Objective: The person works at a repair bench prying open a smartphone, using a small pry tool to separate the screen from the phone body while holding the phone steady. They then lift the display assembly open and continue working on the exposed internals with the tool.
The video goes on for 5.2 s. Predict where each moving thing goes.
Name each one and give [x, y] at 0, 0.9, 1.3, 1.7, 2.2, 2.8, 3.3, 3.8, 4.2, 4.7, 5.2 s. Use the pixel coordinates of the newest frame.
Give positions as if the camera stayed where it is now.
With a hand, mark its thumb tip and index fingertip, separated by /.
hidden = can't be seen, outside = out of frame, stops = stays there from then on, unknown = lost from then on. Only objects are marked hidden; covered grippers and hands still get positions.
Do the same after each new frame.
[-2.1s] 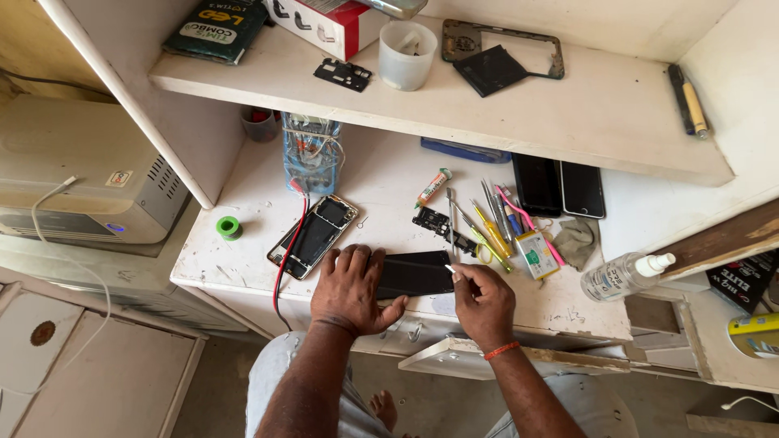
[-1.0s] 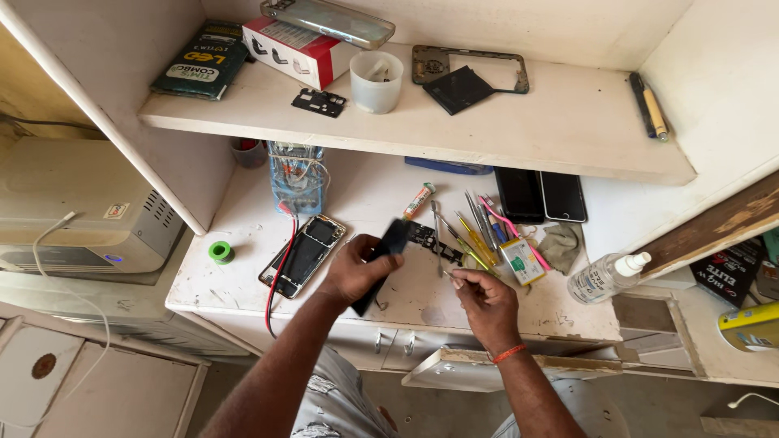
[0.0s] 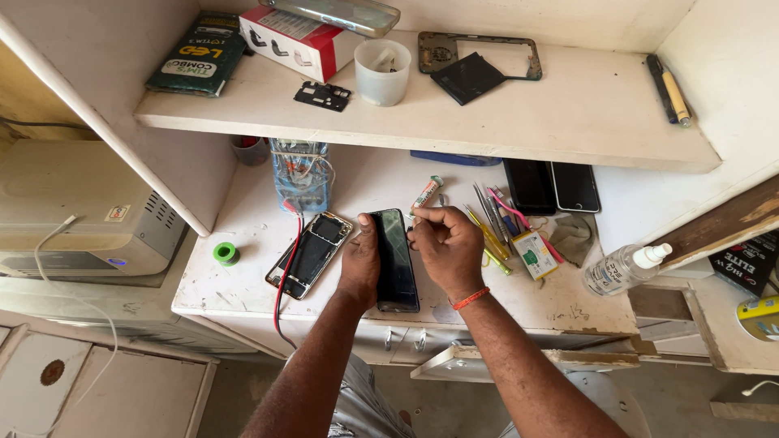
small thin pry blade: [411, 217] [416, 212] [416, 223] [416, 229] [418, 230] [420, 258] [421, 270] [424, 278] [428, 290] [433, 300] [435, 310]
left hand: [362, 217]/[397, 232] [367, 221]/[394, 243] [366, 222]/[393, 242] [368, 217]/[393, 240] [370, 218]/[393, 238] [363, 219]/[387, 239] [365, 219]/[390, 239] [363, 220]/[388, 236] [367, 220]/[382, 247] [371, 216]/[393, 238] [373, 222]/[395, 235]
right hand: [416, 219]/[414, 212] [418, 225]/[421, 221] [421, 239]/[421, 233] [423, 234]/[418, 232] [425, 241]/[422, 232] [425, 265]/[423, 259] [424, 274]/[420, 270] [435, 284]/[433, 283] [439, 298]/[434, 293] [444, 302]/[439, 299] [443, 313]/[440, 309]

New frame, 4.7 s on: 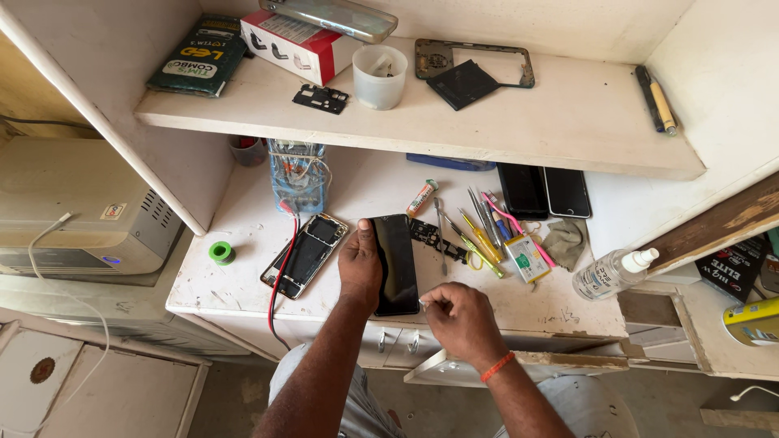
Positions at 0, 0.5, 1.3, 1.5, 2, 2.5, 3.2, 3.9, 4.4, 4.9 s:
small thin pry blade: [421, 303] [423, 313] [424, 302] [423, 302] [427, 271] [413, 241] [410, 235] [411, 217] [414, 216] [432, 214]
left hand: [362, 219]/[383, 241] [363, 225]/[385, 239] [407, 238]/[355, 210] [407, 240]/[359, 210] [411, 246]/[367, 211] [409, 249]/[370, 211] [416, 253]/[373, 211] [422, 258]/[380, 218] stops
right hand: [431, 304]/[427, 301] [430, 316]/[427, 311] [429, 307]/[428, 303] [428, 305]/[427, 301] [431, 274]/[429, 268] [421, 247]/[419, 238] [419, 237]/[419, 233] [417, 218]/[416, 213] [420, 216]/[419, 213] [438, 220]/[435, 209]

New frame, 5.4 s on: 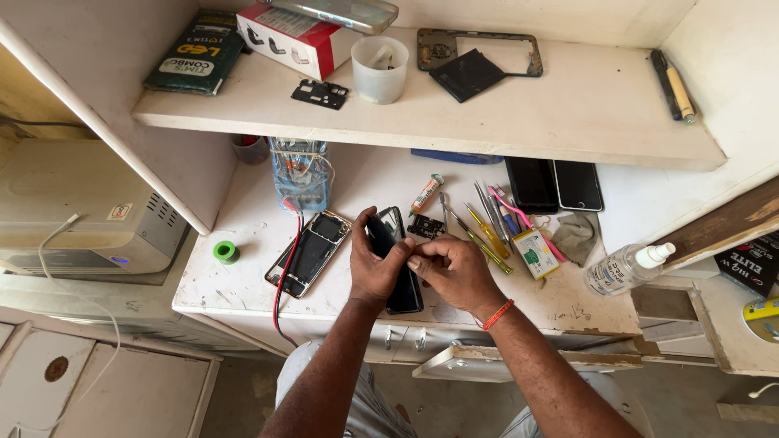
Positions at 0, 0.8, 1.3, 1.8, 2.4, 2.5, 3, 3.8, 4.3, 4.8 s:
black smartphone with detachable screen: [397, 260] [397, 258] [399, 258] [402, 259] [406, 262] [406, 262] [409, 265] [414, 265] [416, 262] [419, 259]
small thin pry blade: [411, 247] [410, 237] [410, 228] [409, 223] [414, 213] [415, 213] [426, 219] [451, 229] [456, 265] hidden
left hand: [409, 243]/[376, 213] [402, 238]/[374, 211] [406, 239]/[378, 212] [408, 239]/[381, 213] [412, 243]/[382, 212] [411, 244]/[382, 212] [413, 246]/[389, 214] [406, 238]/[390, 221] [393, 234]/[389, 223] [394, 233]/[393, 222]
right hand: [409, 264]/[417, 263] [406, 246]/[411, 236] [408, 245]/[414, 227] [407, 237]/[414, 228] [405, 231]/[419, 226] [408, 231]/[420, 226] [421, 228]/[433, 228] [458, 226]/[451, 225] [461, 268]/[460, 264] [409, 287]/[436, 234]

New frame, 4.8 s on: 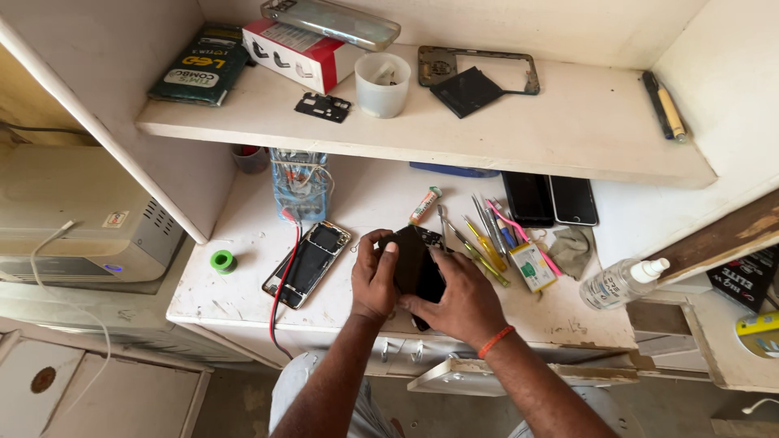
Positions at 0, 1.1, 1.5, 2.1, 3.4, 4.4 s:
black smartphone with detachable screen: [416, 273] [432, 272] [436, 275] [441, 275] [441, 273] [442, 255]
left hand: [391, 246]/[390, 235] [395, 257]/[397, 238] [401, 255]/[399, 235] [421, 266]/[404, 238] [416, 269]/[405, 240] [411, 258]/[389, 230]
right hand: [405, 301]/[434, 248] [444, 267]/[443, 250] [450, 270]/[448, 257] [457, 248]/[451, 248] [440, 270]/[445, 240] [461, 263]/[449, 239]

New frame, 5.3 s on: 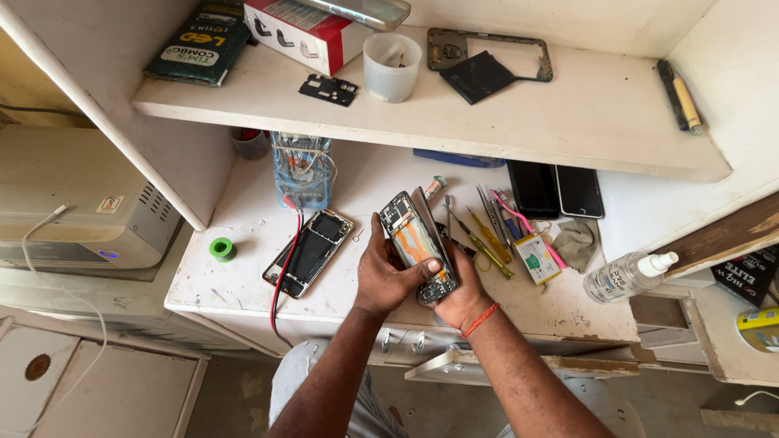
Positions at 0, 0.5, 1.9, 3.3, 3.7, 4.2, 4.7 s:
long metal spudger: [449, 223] [449, 223] [456, 231] [509, 235] [500, 288] [487, 298] [497, 292]
left hand: [436, 260]/[373, 216] [418, 242]/[407, 233] [406, 238]/[413, 242] [403, 236]/[412, 238] [400, 235]/[410, 237] [399, 234]/[410, 235] [393, 234]/[406, 235]
right hand: [444, 235]/[418, 243] [447, 224]/[416, 234] [457, 220]/[459, 226] [490, 245]/[494, 238] [474, 289]/[480, 281] [467, 294]/[468, 285] [471, 291]/[476, 282]

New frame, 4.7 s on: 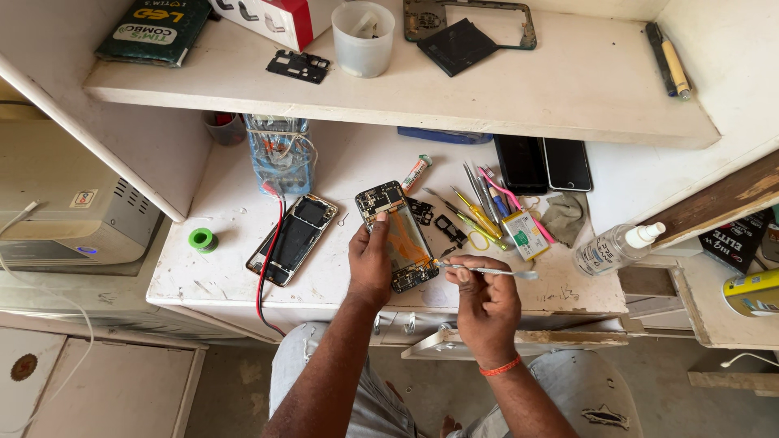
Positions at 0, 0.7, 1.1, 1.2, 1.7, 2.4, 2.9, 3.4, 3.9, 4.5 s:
black smartphone with detachable screen: [397, 236] [398, 238] [399, 237] [399, 237] [399, 236] [400, 235] [401, 235] [406, 229] stops
long metal spudger: [487, 270] [482, 275] [495, 261] [496, 260] [489, 270] [497, 261] [498, 264] [496, 252] [501, 256] [516, 249]
left hand: [381, 216]/[394, 217] [361, 226]/[387, 225] [363, 223]/[388, 225] [365, 223]/[392, 226] [364, 223]/[390, 225] [368, 219]/[394, 225] [370, 223]/[392, 236] [383, 206]/[395, 239] [393, 216]/[394, 246] [405, 227]/[403, 234]
right hand: [461, 270]/[465, 261] [458, 275]/[461, 269] [473, 264]/[479, 256] [475, 263]/[480, 255] [464, 270]/[469, 262] [474, 265]/[480, 258] [478, 267]/[484, 259] [482, 253]/[491, 245] [485, 253]/[491, 249] [492, 249]/[499, 240]

